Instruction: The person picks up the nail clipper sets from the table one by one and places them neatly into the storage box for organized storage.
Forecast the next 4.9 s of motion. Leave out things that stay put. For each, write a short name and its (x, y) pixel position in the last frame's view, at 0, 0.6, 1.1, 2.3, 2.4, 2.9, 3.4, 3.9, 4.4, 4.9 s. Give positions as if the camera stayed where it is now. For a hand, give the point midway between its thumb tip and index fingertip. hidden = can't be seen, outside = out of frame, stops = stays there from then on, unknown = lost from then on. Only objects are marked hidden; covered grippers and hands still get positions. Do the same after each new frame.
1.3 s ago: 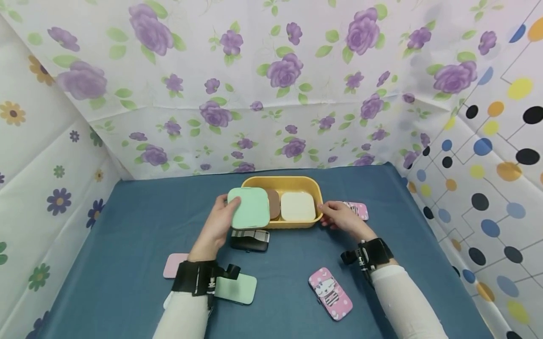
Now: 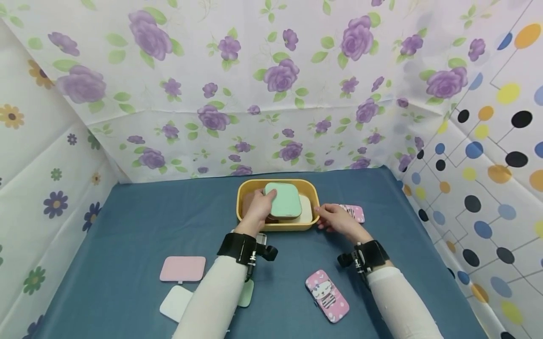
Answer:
mint green square case: (283, 200) (285, 200) (290, 203) (298, 205) stops
left hand: (267, 188) (269, 190) (274, 191) (284, 195) (284, 195) (283, 195) (283, 194) (277, 189) (253, 199) (242, 227)

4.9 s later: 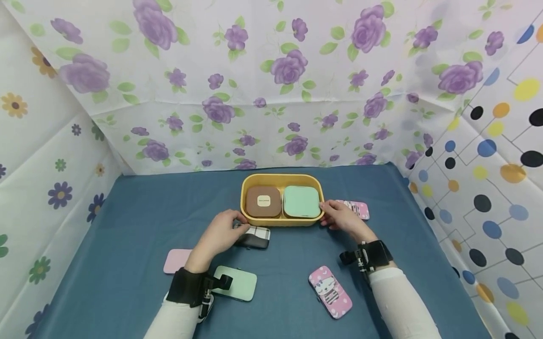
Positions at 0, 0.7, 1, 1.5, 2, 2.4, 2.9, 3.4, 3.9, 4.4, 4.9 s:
black and white plaid case: (253, 237) (250, 238) (251, 237) (252, 238) (253, 239) (252, 239) (251, 240) (252, 238) (255, 237) (260, 219) (264, 197)
left hand: (246, 221) (251, 236) (251, 237) (251, 239) (250, 240) (249, 240) (249, 240) (250, 241) (252, 240) (260, 223) (264, 202)

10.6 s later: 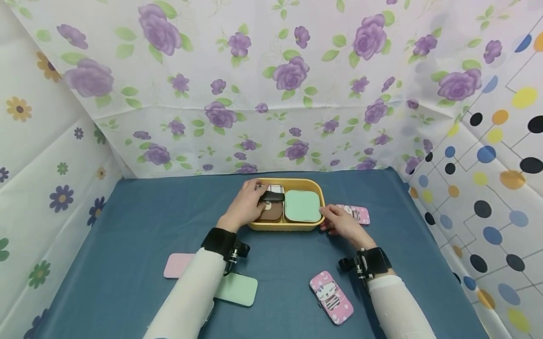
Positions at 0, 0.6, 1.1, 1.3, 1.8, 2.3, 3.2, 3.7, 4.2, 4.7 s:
plain pink case: (178, 265) (178, 265) (178, 265) (178, 265) (178, 265) (198, 264) (197, 263) (207, 249) (219, 238) (231, 231)
left hand: (264, 193) (254, 194) (228, 217) (215, 230) (201, 254) (199, 265) (199, 263) (208, 251) (222, 239) (236, 231)

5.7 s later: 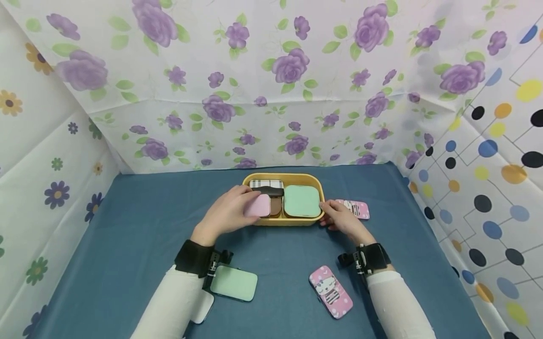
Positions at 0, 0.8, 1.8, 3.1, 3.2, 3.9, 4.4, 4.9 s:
plain pink case: (255, 205) (266, 201) (270, 200) (271, 205) stops
left hand: (257, 205) (267, 201) (271, 201) stops

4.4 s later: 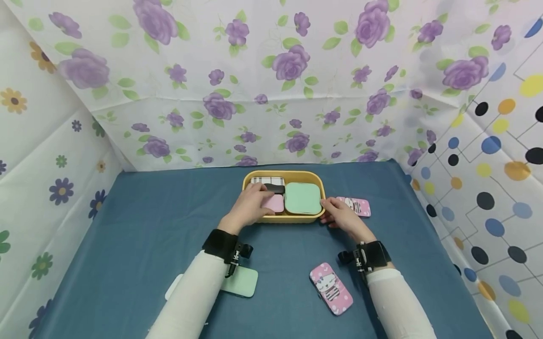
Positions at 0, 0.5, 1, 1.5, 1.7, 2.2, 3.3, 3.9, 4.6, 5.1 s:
left hand: (271, 202) (272, 203) (271, 203) (264, 200) (258, 202) (248, 216) (243, 273) (238, 282) (236, 276) (238, 278)

